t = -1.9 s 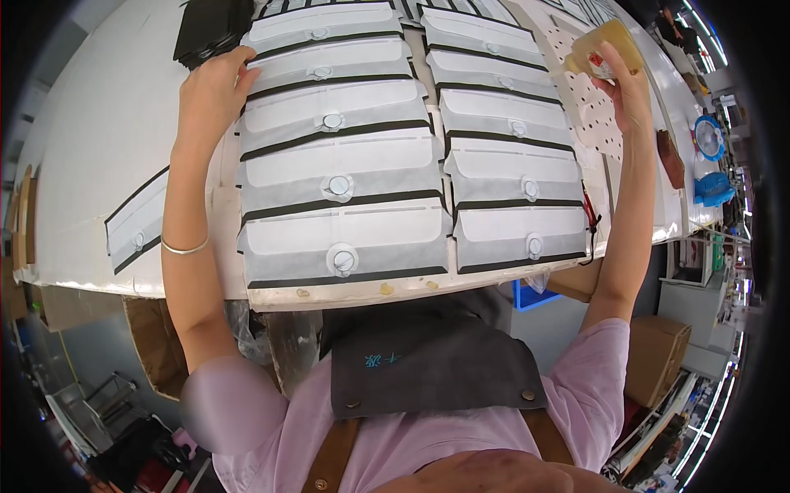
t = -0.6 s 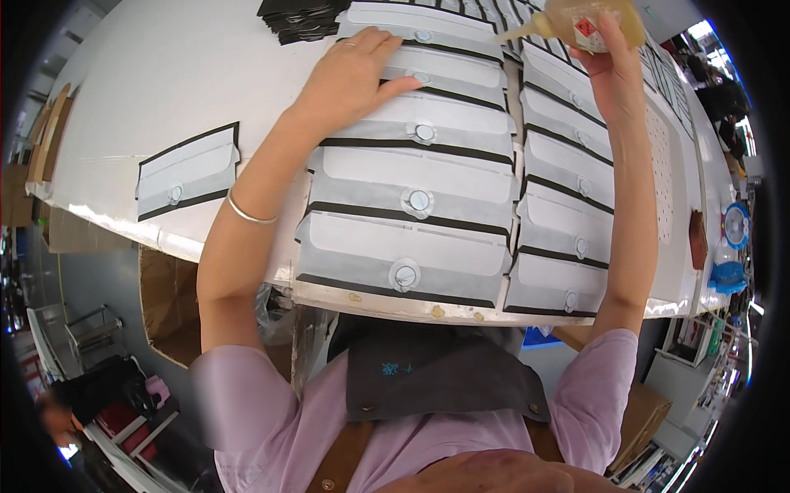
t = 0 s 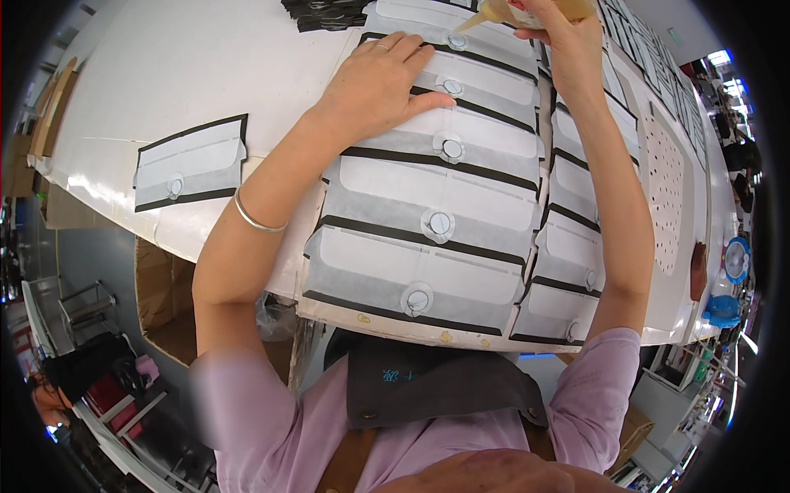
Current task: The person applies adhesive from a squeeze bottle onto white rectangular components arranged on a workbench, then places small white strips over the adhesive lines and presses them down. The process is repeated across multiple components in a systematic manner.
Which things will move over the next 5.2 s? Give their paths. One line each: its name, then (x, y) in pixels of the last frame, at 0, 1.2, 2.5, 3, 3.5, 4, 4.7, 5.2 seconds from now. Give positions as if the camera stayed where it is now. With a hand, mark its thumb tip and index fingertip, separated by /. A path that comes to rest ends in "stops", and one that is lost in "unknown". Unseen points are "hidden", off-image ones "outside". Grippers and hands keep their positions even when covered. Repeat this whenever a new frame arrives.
amber glue squeeze bottle: (533, 9) (520, 14) (584, 28) (544, 27) (534, 35) (513, 42) (568, 77) (550, 81)
left hand: (446, 101)/(429, 48) (445, 102)/(428, 50) (435, 93)/(423, 50) (416, 78)/(415, 66) (416, 79)/(418, 67) (414, 80)/(415, 66) (414, 133)/(409, 67) (417, 131)/(413, 68)
right hand: outside outside (532, 18)/outside (534, 3)/(528, 6) (508, 8)/(510, 2) (494, 17)/(500, 2) (571, 70)/(564, 46) (528, 77)/(532, 45)

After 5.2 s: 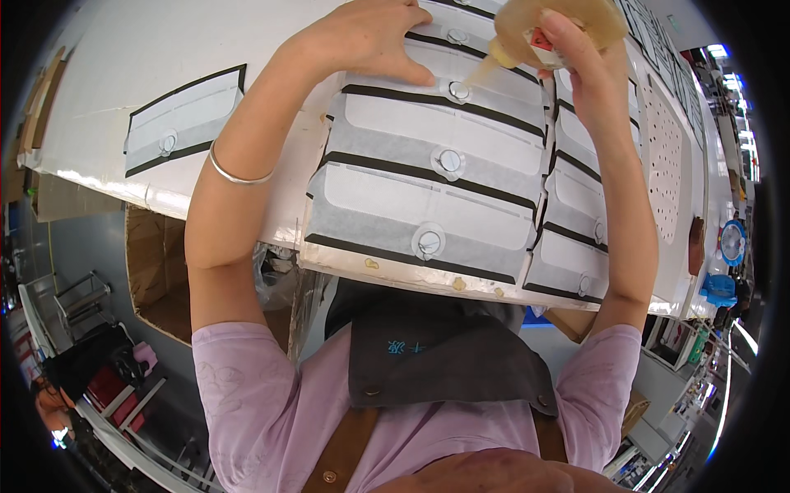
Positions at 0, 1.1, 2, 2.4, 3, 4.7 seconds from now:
amber glue squeeze bottle: (555, 27) (571, 26) (582, 65) (654, 109) (564, 91) (560, 187)
left hand: (421, 78)/(415, 21) (419, 78)/(411, 20) (417, 78)/(411, 19) (437, 92)/(424, 43) (411, 233)/(412, 166) (389, 223)/(405, 188)
right hand: (535, 20)/outside (582, 8)/(563, 5) (610, 46)/(566, 32) (682, 125)/(658, 83) (565, 92)/(547, 67) (557, 206)/(538, 159)

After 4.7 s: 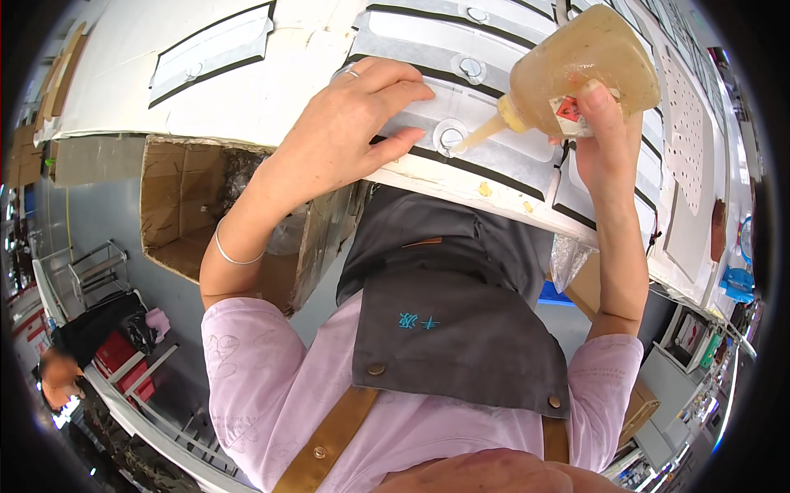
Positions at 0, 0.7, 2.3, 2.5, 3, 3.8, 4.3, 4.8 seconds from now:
amber glue squeeze bottle: (578, 76) (703, 165) (679, 219) (711, 239) (692, 163) (688, 166) (747, 235) (693, 118)
left hand: (411, 132)/(427, 94) (402, 130)/(417, 94) (557, 267)/(587, 224) (554, 272)/(587, 223) (568, 201)/(593, 163) (568, 202)/(593, 162) (564, 200)/(592, 163) (587, 144)/(602, 108)
right hand: (577, 86)/(554, 57) (716, 192)/(703, 107) (671, 243)/(681, 185) (725, 273)/(726, 205) (706, 172)/(695, 141) (699, 164)/(703, 133) unknown

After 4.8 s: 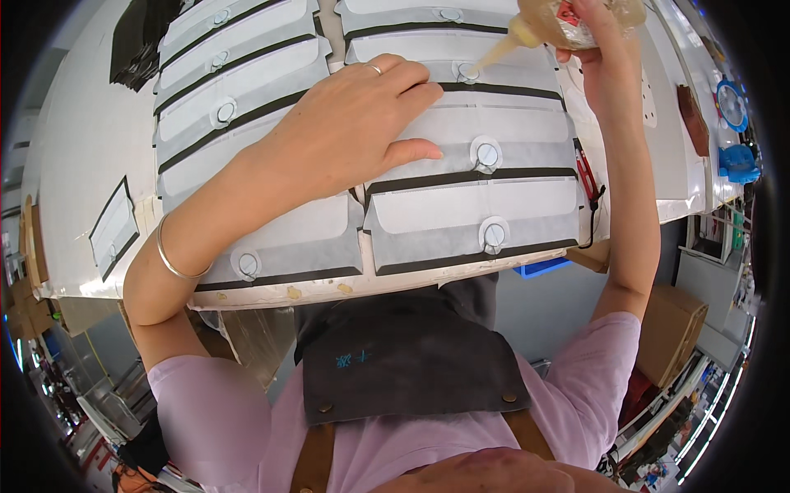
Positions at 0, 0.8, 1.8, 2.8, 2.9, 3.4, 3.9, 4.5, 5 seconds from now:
amber glue squeeze bottle: (575, 16) (553, 13) hidden outside outside outside outside outside outside

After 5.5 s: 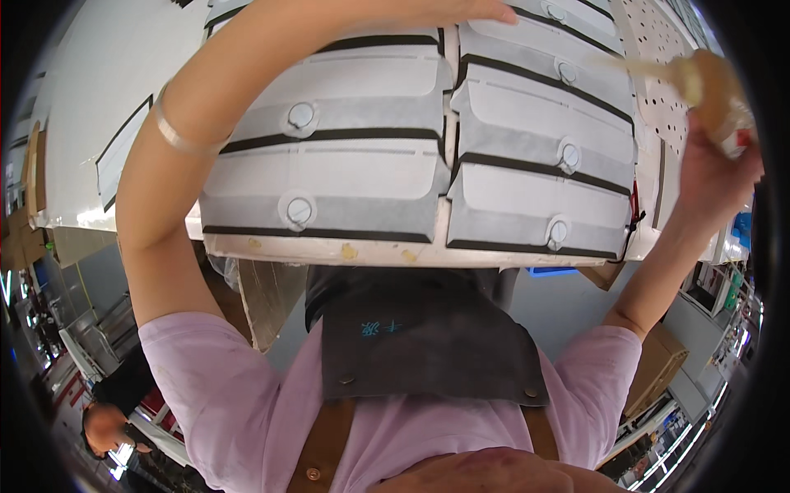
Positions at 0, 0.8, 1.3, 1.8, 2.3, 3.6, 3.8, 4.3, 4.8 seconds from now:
amber glue squeeze bottle: (718, 99) (596, 189) (586, 235) (699, 211) (611, 229) (591, 46) (595, 64) (597, 53) (730, 106)
left hand: (500, 21)/outside (395, 312)/(418, 225) (392, 314)/(416, 226) (406, 316)/(431, 239) (426, 313)/(455, 239) (388, 210)/(416, 106) (379, 222)/(416, 114) (376, 228)/(419, 119) (376, 223)/(420, 120)

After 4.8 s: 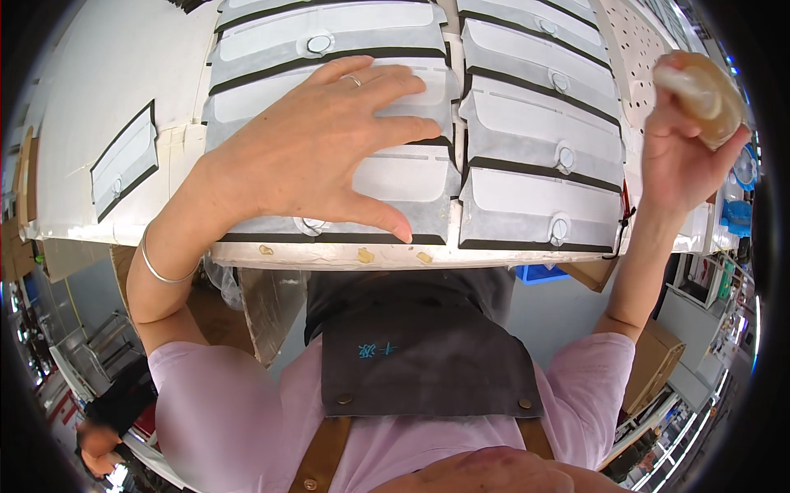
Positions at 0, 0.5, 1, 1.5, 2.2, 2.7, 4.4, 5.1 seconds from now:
amber glue squeeze bottle: (709, 99) (611, 112) (610, 108) (701, 64) outside hidden hidden outside
left hand: (388, 229)/(428, 129) (425, 258)/(469, 153) (422, 258)/(469, 156) (394, 118)/(411, 35) unknown
right hand: (741, 135)/(701, 57) (616, 143)/(603, 89) (608, 130)/(594, 89) (717, 80)/(697, 42) (580, 1)/outside unknown

